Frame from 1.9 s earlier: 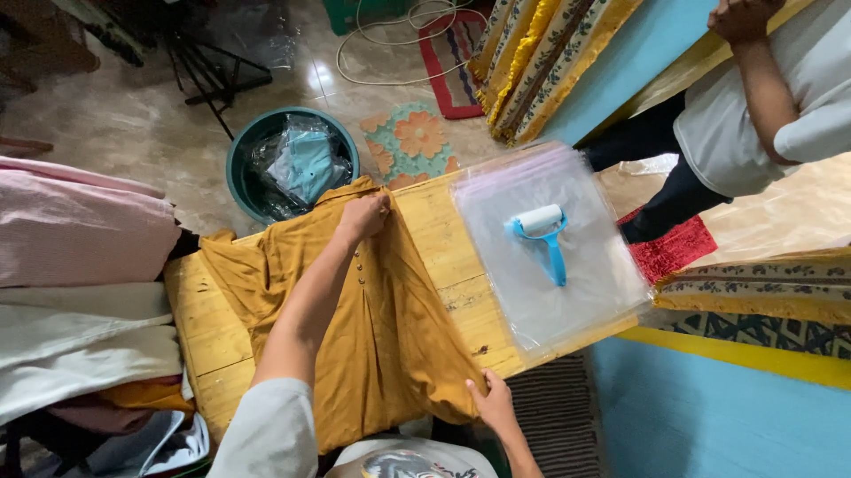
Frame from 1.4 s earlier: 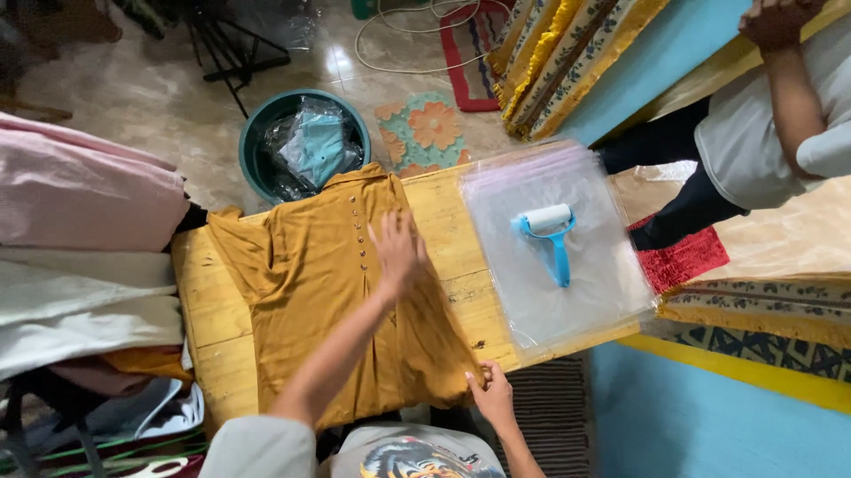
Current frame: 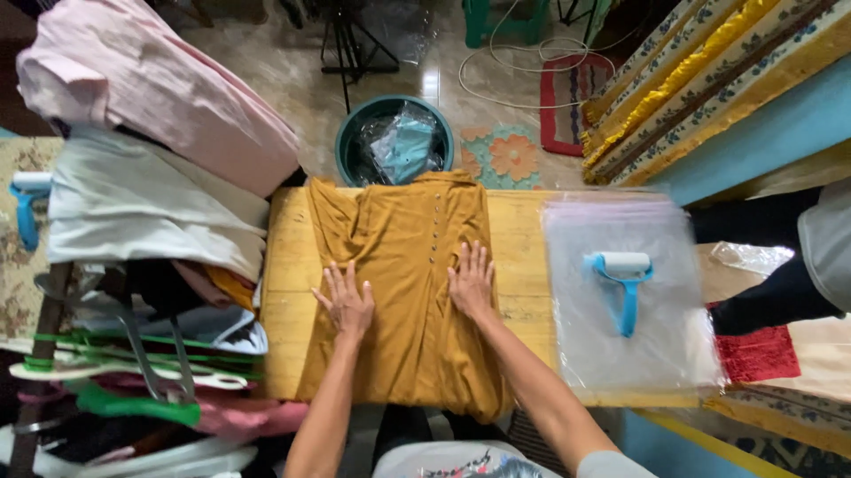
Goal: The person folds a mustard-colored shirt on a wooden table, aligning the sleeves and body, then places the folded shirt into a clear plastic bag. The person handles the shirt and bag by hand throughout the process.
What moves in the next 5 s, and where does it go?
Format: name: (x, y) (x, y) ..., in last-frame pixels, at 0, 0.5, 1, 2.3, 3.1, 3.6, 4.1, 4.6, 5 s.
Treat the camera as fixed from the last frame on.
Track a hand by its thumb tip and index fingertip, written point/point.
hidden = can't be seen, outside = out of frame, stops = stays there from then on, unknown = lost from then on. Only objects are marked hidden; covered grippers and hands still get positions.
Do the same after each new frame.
mustard button-up shirt: (403, 292) (414, 285) (413, 287) (429, 291) (416, 290) (425, 295) (429, 279) (444, 285) (443, 281)
left hand: (367, 285)/(352, 262) (376, 237)/(354, 219) (380, 292)/(357, 264) (415, 389)/(385, 364) (339, 242)/(315, 237) (325, 201)/(321, 207) (424, 291)/(429, 272) (376, 261)/(380, 251) (370, 288)/(372, 277)
right hand: (449, 269)/(463, 243) (452, 227)/(469, 198) (483, 299)/(499, 274) (529, 405)/(535, 399) (432, 271)/(433, 256) (420, 295)/(421, 278) (478, 219)/(459, 217) (523, 300)/(524, 309) (401, 231)/(412, 220)

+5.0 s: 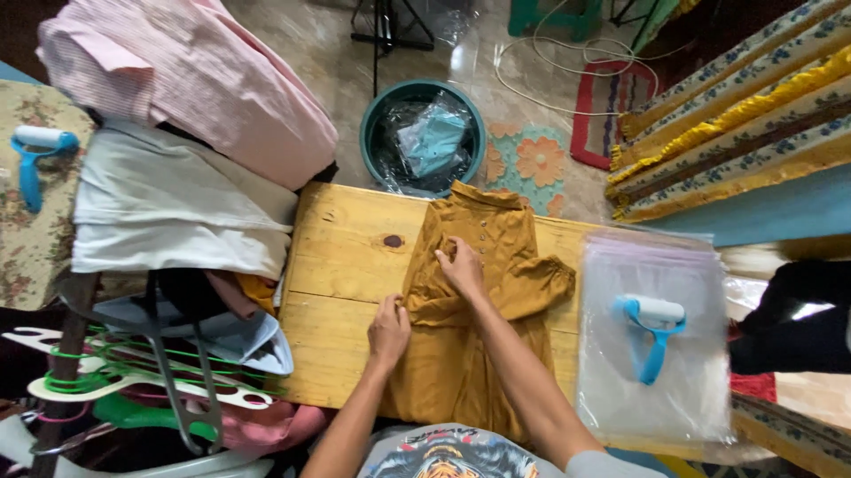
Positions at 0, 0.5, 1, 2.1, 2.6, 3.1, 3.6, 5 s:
mustard button-up shirt: (476, 312) (471, 308) (470, 306) (474, 310) (476, 316) (479, 328) (491, 345) (493, 312)
left hand: (400, 310)/(402, 297) (398, 241)/(404, 228) (438, 206)/(438, 202) (417, 308)/(417, 297) (405, 368)/(391, 338) (412, 400)/(399, 402) (442, 434)/(435, 434) (437, 356)/(425, 351)
right hand: (437, 252)/(449, 240) (436, 237)/(449, 226) (459, 235)/(460, 226) (477, 315)/(487, 283) (513, 292)/(513, 270) (532, 269)/(525, 259) (525, 253)/(513, 225) (470, 397)/(480, 402)

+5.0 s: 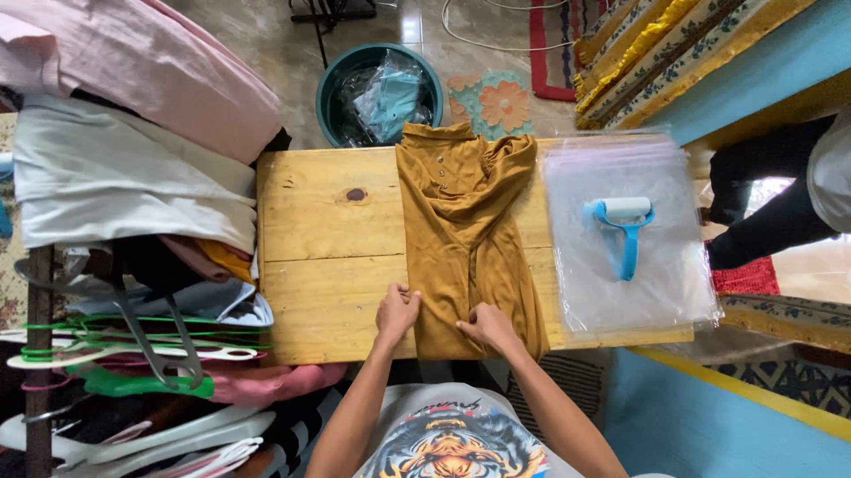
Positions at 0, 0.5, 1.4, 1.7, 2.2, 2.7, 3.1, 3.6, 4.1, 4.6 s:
left hand: (419, 294)/(408, 293) (427, 319)/(412, 318) (398, 251)/(397, 245) (400, 186)/(402, 170) (400, 179)/(396, 157) (450, 226)/(441, 195) (451, 227)/(441, 195) (443, 200)/(434, 166) (408, 170)/(414, 166) (440, 298)/(427, 294)
right hand: (458, 325)/(469, 329) (468, 348)/(476, 344) (461, 238)/(458, 223) (446, 238)/(454, 223) (456, 230)/(477, 213) (487, 224)/(492, 194) (514, 176)/(520, 175) (521, 181)/(533, 210) (476, 286)/(485, 281) (468, 312)/(458, 314)

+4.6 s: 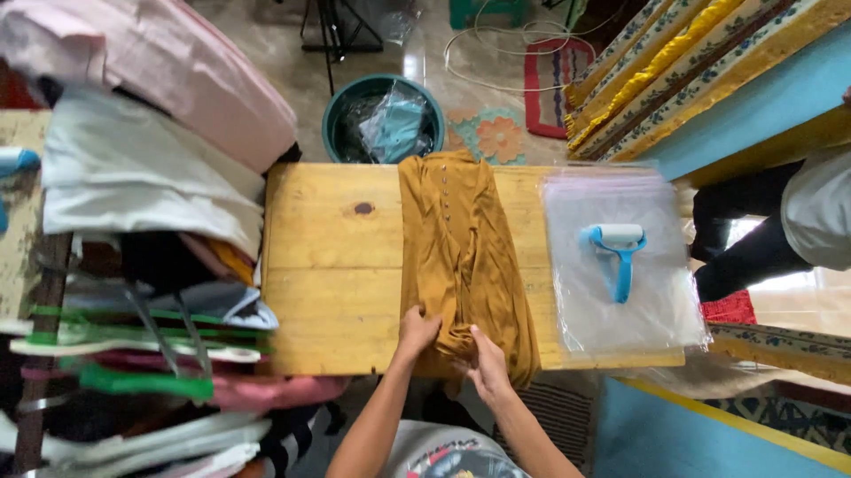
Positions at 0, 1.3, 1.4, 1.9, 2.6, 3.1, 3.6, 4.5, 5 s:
left hand: (444, 313)/(430, 311) (462, 341)/(450, 341) (449, 338)/(433, 341) (414, 198)/(404, 202) (410, 186)/(400, 189) (421, 315)/(406, 299) (425, 317)/(405, 310) (420, 373)/(401, 359) (419, 369)/(416, 370)
right hand: (473, 327)/(462, 329) (446, 271)/(436, 278) (446, 264)/(442, 268) (462, 259)/(467, 262) (461, 259)/(472, 265) (433, 298)/(437, 294) (437, 325)/(447, 302) (446, 373)/(451, 376) (457, 373)/(458, 375)

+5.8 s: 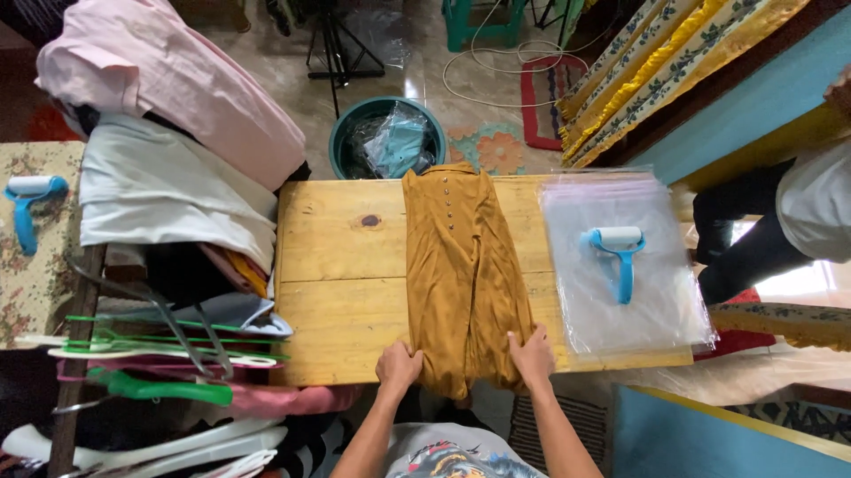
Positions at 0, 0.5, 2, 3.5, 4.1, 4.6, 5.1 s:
mustard button-up shirt: (465, 279) (463, 279) (472, 316) (464, 279) (468, 289) (461, 278) (462, 274)
left hand: (420, 354)/(411, 359) (417, 304)/(412, 306) (428, 401)/(410, 378) (423, 297)/(420, 305) (443, 281)/(438, 284) (406, 238)/(405, 242) (427, 234)/(406, 229)
right hand: (510, 332)/(536, 327) (495, 284)/(503, 275) (535, 403)/(555, 361) (502, 287)/(506, 296) (506, 278)/(496, 278) (492, 231)/(498, 248) (491, 241)/(517, 233)

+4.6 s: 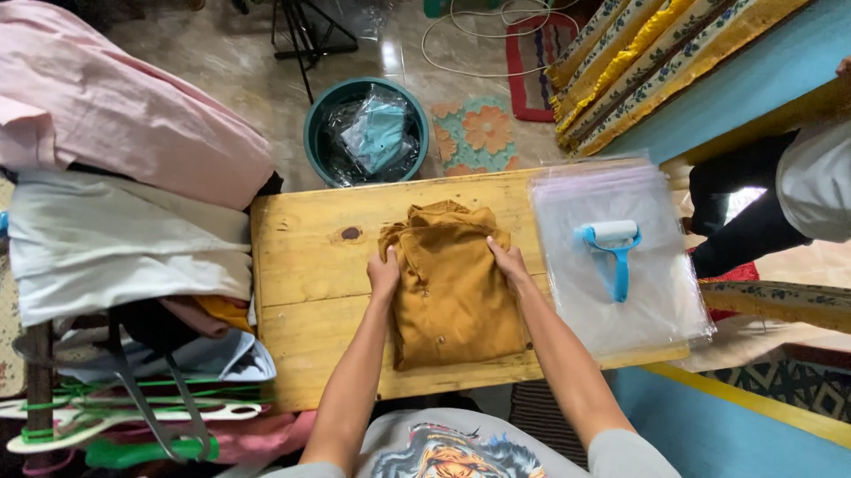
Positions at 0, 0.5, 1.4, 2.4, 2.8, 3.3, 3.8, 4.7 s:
mustard button-up shirt: (452, 285) (454, 285) (450, 279) (442, 263) (419, 269) (421, 273) (424, 272) (432, 276)
blue lint roller: (616, 248) (616, 248) (616, 248) (616, 248) (616, 248) (616, 248) (616, 248) (528, 253)
left hand: (392, 247)/(391, 249) (413, 245)/(391, 239) (428, 326)/(391, 334) (398, 317)/(388, 319) (375, 327)/(371, 337) (377, 328)/(371, 339) (380, 317)/(365, 313) (556, 267)/(562, 272)
right hand: (482, 237)/(489, 250) (481, 248)/(509, 235) (494, 328)/(520, 313) (490, 309)/(500, 302) (469, 314)/(484, 302) (477, 327)/(489, 321) (602, 298)/(623, 287) (594, 302)/(602, 283)

